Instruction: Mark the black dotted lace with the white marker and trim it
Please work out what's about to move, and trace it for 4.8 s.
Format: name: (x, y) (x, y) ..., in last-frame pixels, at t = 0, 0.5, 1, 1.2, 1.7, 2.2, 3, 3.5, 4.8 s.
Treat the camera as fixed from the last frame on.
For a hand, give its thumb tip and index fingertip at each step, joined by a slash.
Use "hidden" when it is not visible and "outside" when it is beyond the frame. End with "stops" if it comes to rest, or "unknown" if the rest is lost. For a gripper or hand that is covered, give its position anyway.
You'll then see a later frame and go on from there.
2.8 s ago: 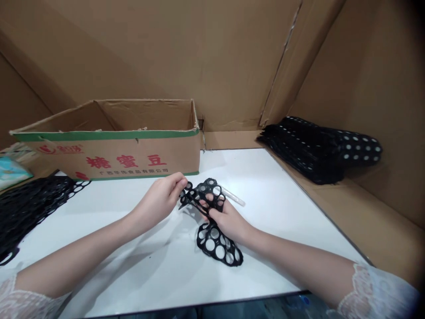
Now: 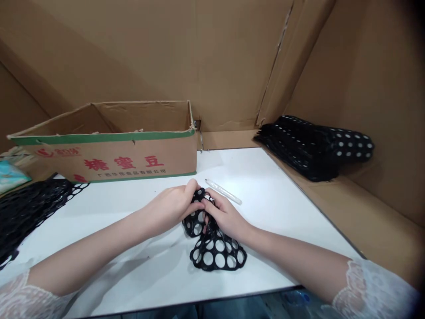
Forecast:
black lace strip with large open holes: (212, 236) (212, 240) (210, 243) (209, 242) (212, 247) (217, 231) (215, 237) stops
left hand: (204, 203)/(199, 195) (203, 208)/(202, 203) (196, 210)/(205, 202) (192, 204)/(202, 198) (200, 194)/(196, 201) (131, 129)/(135, 132) (201, 206)/(198, 206) (121, 113)/(120, 115) (196, 196)/(196, 201)

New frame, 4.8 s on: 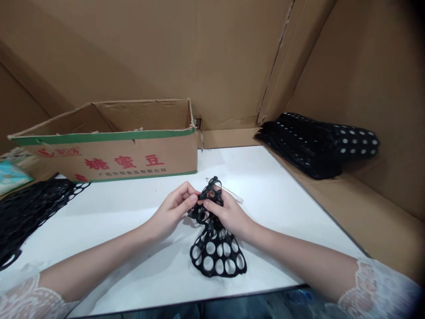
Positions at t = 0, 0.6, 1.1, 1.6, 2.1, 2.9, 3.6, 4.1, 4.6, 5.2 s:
black lace strip with large open holes: (214, 235) (212, 235) (212, 232) (210, 231) (212, 235) (215, 235) (217, 240) (215, 243) stops
small black ring: hidden hidden hidden (183, 186) (156, 161) (103, 111) hidden hidden hidden hidden
left hand: (197, 195)/(196, 200) (196, 205)/(198, 195) (199, 205)/(199, 199) (177, 183)/(180, 186) (198, 205)/(198, 204) (108, 116)/(112, 111) (204, 203)/(204, 197) (130, 128)/(138, 118) (206, 200)/(203, 196) (150, 132)/(157, 126)
right hand: (203, 200)/(203, 199) (206, 196)/(204, 195) (202, 202)/(203, 201) (204, 199)/(201, 199) (205, 196)/(207, 200) (209, 190)/(214, 204) (204, 198)/(201, 204) (206, 198)/(205, 206) (206, 197)/(202, 201) (207, 195)/(207, 204)

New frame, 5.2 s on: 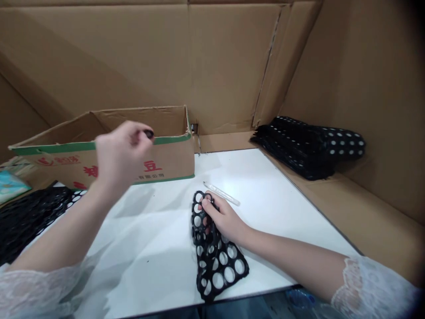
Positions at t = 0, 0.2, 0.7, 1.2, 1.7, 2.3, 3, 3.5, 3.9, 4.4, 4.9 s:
black lace strip with large open holes: (214, 246) (213, 246) (213, 245) (209, 250) (207, 250) (207, 240) (208, 246) (210, 243) (209, 247) (210, 247) (211, 241)
left hand: (147, 139)/(153, 134) (128, 109)/(130, 103) (199, 200)/(198, 190) (202, 208)/(200, 203) (198, 195)/(197, 207) (191, 169)/(191, 178) (137, 111)/(131, 106) (200, 208)/(196, 194) (198, 203)/(200, 204) (196, 192)/(199, 201) (141, 128)/(137, 115)
right hand: (203, 199)/(203, 208) (203, 198)/(199, 203) (203, 198)/(201, 202) (200, 204)/(206, 215) (201, 201)/(202, 210) (205, 188)/(205, 195) (195, 211)/(200, 210) (203, 194)/(204, 194) (199, 202)/(199, 201) (201, 198)/(203, 202) (206, 191)/(210, 193)

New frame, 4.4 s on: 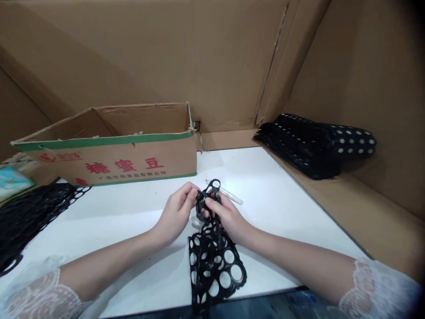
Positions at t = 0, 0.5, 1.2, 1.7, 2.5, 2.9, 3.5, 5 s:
black lace strip with large open holes: (212, 246) (214, 240) (215, 241) (211, 242) (139, 225) (67, 244) outside hidden
left hand: (199, 191)/(201, 199) (143, 123)/(139, 110) (197, 177)/(194, 180) (198, 174)/(196, 164) (55, 211)/(59, 208) outside outside unknown
right hand: (204, 197)/(205, 201) (208, 190)/(212, 192) (209, 192)/(214, 194) (199, 206)/(203, 204) (189, 241)/(187, 233) (138, 207)/(134, 213) outside (338, 139)/(354, 133)

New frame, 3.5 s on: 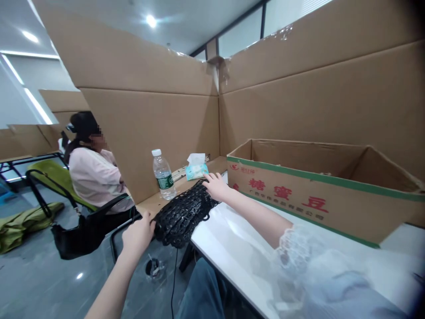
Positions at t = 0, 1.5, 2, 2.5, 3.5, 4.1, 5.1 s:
black dotted lace strip: hidden hidden hidden hidden outside (373, 313) outside

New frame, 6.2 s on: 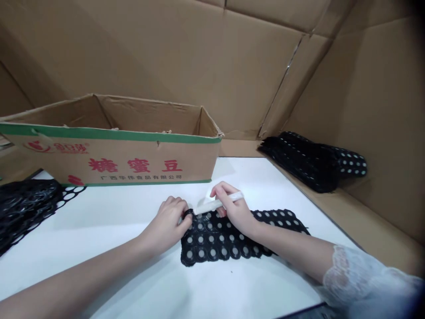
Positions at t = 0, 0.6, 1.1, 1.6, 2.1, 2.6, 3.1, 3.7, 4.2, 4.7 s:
black dotted lace strip: (239, 237) (235, 239) (237, 242) (242, 220) (234, 238) (234, 238) (234, 235) (234, 224) (234, 222) (241, 219)
white marker: (218, 203) (224, 212) (223, 211) (216, 217) (224, 211) (223, 212) (220, 213) (219, 216) (231, 211) (218, 211)
left hand: (190, 213)/(186, 220) (190, 213)/(182, 219) (190, 211)/(185, 219) (188, 208)/(179, 215) (189, 208)/(185, 212) (189, 213)/(183, 219) (188, 209)/(184, 218) (189, 210)/(184, 219) (188, 202)/(181, 211) (185, 214)/(175, 220)
right hand: (217, 186)/(214, 198) (207, 207)/(214, 221) (207, 203)/(201, 214) (201, 205)/(206, 213) (206, 205)/(215, 223) (205, 207)/(213, 219) (203, 205)/(209, 219) (200, 206)/(206, 218) (209, 199)/(215, 209) (202, 205)/(211, 220)

